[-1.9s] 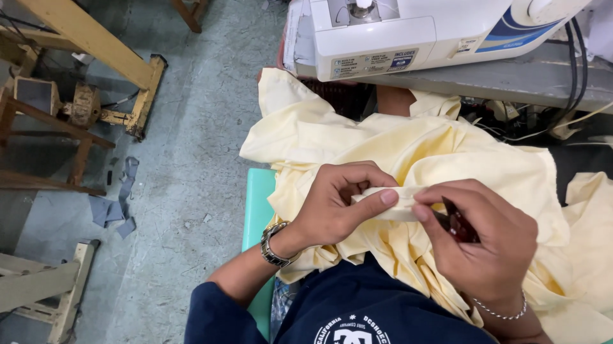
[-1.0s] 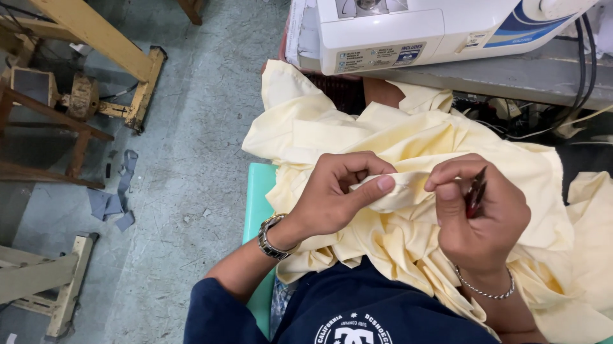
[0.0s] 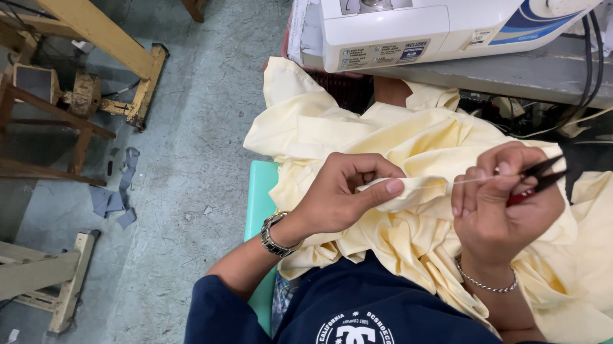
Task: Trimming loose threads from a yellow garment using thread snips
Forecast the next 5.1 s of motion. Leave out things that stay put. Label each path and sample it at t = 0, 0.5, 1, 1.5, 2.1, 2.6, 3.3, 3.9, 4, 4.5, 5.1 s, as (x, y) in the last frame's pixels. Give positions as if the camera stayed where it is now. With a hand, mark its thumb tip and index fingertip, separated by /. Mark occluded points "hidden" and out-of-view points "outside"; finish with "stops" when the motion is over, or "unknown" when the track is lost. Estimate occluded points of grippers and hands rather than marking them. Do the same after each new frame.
red and black thread snips: (532, 183) (452, 202) (451, 201) (462, 203) (469, 187) (446, 196) (448, 199) (460, 176) (459, 183) (447, 180) (448, 182)
left hand: (400, 184)/(403, 187) (403, 185)/(407, 186) (404, 189)/(407, 187) (391, 176)/(399, 180) (396, 179)/(405, 184) (407, 198)/(406, 184) (404, 195)/(409, 182) (403, 189)/(402, 185) (402, 188)/(402, 181) (404, 195)/(407, 184) (400, 188)/(403, 182)
right hand: (503, 164)/(500, 172) (410, 182)/(417, 182) (410, 183)/(417, 184) (423, 175)/(427, 180) (444, 174)/(443, 183) (416, 175)/(418, 186) (404, 177)/(411, 179) (442, 171)/(423, 175) (426, 182)/(422, 169) (424, 175)/(421, 183) (417, 165)/(419, 179)

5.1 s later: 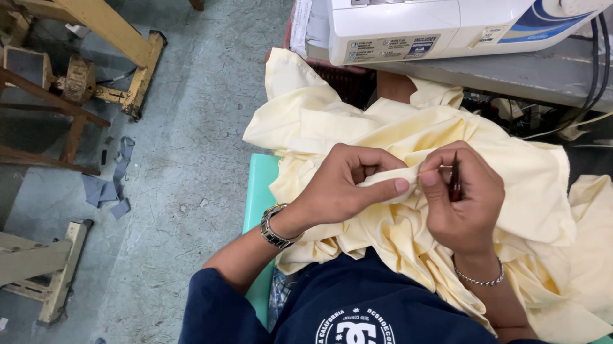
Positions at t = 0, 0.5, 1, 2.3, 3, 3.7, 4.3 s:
red and black thread snips: (455, 180) (450, 195) (444, 190) (474, 198) (490, 183) (449, 189) (440, 189)
left hand: (406, 184)/(408, 179) (401, 172)/(406, 169) (401, 175)/(402, 172) (400, 181)/(406, 179) stops
right hand: (424, 162)/(425, 176) (425, 198)/(438, 173) (420, 185)/(433, 174) (427, 185)/(449, 166) (481, 186)/(491, 168) (427, 191)/(440, 171) (420, 192)/(434, 175)

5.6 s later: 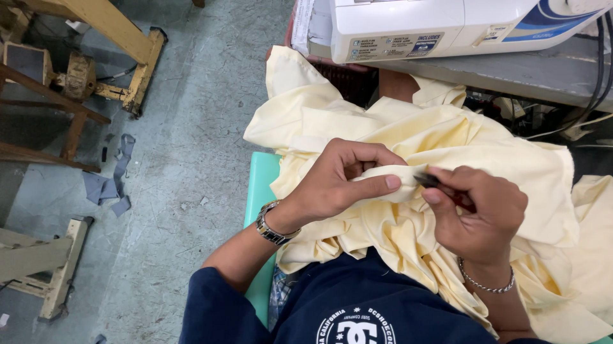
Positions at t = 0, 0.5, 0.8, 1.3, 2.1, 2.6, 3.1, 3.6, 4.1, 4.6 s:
pale yellow garment: (420, 156) (422, 158) (422, 158) (422, 159) (422, 159) (477, 151) (497, 146) (399, 172) stops
red and black thread snips: (446, 189) (444, 223) (461, 227) (450, 224) (470, 248) (461, 239) (453, 231) (446, 223) (433, 224) (438, 226)
left hand: (401, 182)/(407, 175) (394, 167)/(392, 169) (393, 177)/(397, 185) (397, 192)/(397, 199) (402, 212)/(403, 207) (517, 233)/(527, 228) (541, 219)/(544, 212) (383, 206)/(377, 206) (382, 208)/(370, 209) (382, 217)/(369, 217)
right hand: (427, 189)/(438, 172) (404, 202)/(426, 204) (425, 195)/(432, 190) (431, 203)/(421, 206) (423, 213)/(424, 210) unknown

